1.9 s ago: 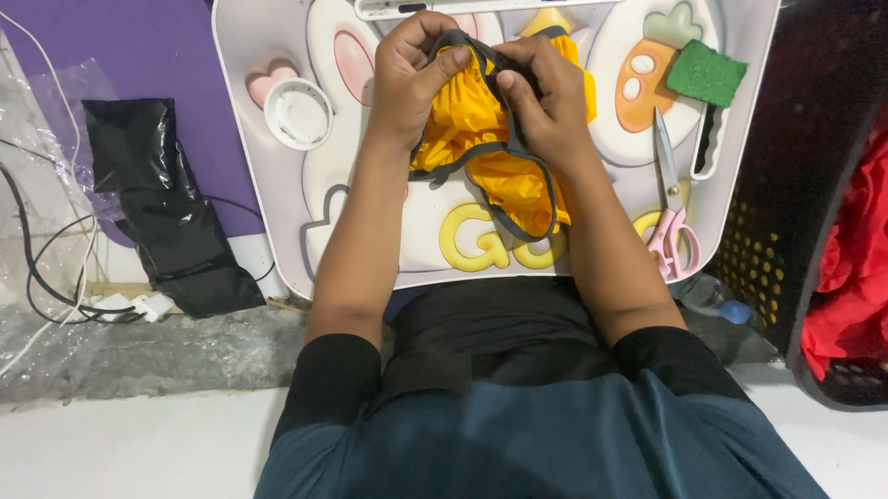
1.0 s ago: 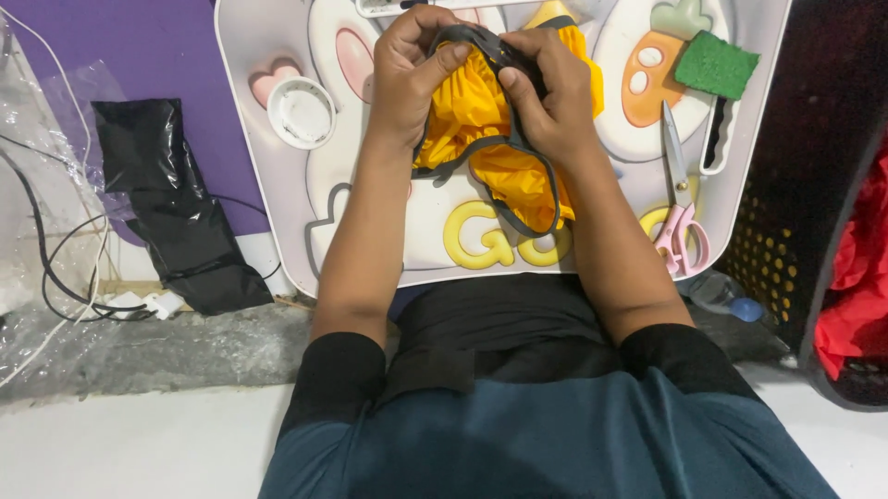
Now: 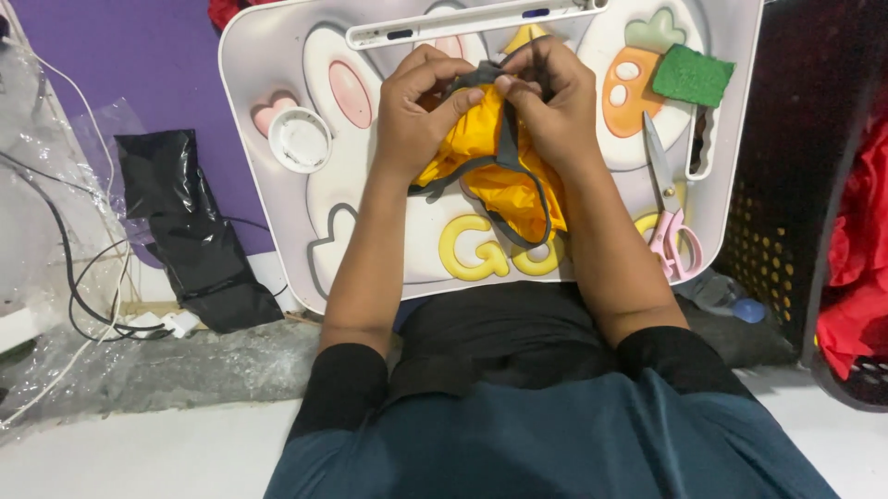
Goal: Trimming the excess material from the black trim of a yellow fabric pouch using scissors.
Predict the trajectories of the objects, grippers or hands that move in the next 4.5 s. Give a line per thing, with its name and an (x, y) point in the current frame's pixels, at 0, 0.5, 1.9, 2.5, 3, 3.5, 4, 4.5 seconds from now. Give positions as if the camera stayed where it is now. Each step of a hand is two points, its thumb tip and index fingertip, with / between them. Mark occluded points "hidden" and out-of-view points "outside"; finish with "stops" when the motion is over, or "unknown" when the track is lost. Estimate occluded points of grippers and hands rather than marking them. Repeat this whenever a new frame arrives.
yellow fabric pouch with black trim: (491, 150) (511, 124) (489, 122) (495, 43) (525, 106) (522, 121) (491, 120) (464, 105)
small black thread snips: (541, 67) (615, 41) (590, 6) (653, 47) (696, 32) outside (717, 41) (639, 54)
left hand: (482, 96)/(477, 78) (473, 56)/(475, 48) (440, 102)/(444, 79) (445, 83)/(449, 97) (457, 92)/(462, 80) (419, 97)/(450, 105) (444, 84)/(440, 70) (346, 83)/(360, 68)
right hand: (505, 83)/(511, 73) (565, 52)/(574, 46) (541, 56)/(544, 5) (574, 3)/outside (601, 12)/(615, 3) outside (617, 7)/outside (551, 25)/(562, 18)

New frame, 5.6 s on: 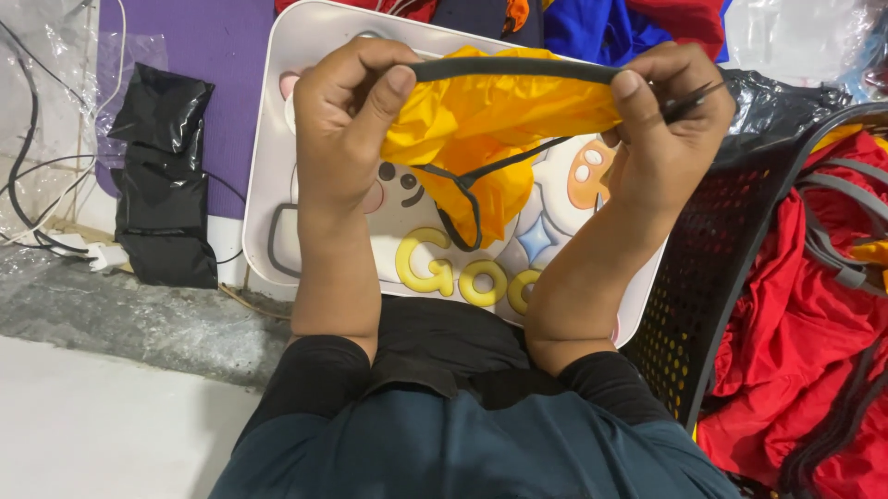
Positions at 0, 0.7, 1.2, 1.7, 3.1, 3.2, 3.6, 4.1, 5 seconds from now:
yellow fabric pouch with black trim: (486, 125) (479, 130) (482, 134) (493, 123) (498, 125) (504, 122) (499, 124) (515, 129) (510, 113)
small black thread snips: (683, 104) (614, 118) (582, 157) (627, 167) (681, 138) (637, 161) (627, 135) (713, 119) (638, 123)
left hand: (409, 76)/(419, 71) (420, 72)/(426, 65) (439, 89)/(434, 111) (443, 81)/(437, 102) (471, 98)/(476, 81) (483, 102)/(492, 92) (489, 101)/(484, 81) (463, 97)/(467, 116) (473, 99)/(478, 76)
right hand: (627, 80)/(639, 81) (550, 102)/(577, 80) (557, 74)/(567, 98) (603, 80)/(616, 89) (645, 64)/(662, 40) (587, 95)/(597, 72) (557, 85)/(573, 74) (663, 65)/(671, 66) (586, 62)/(621, 15)

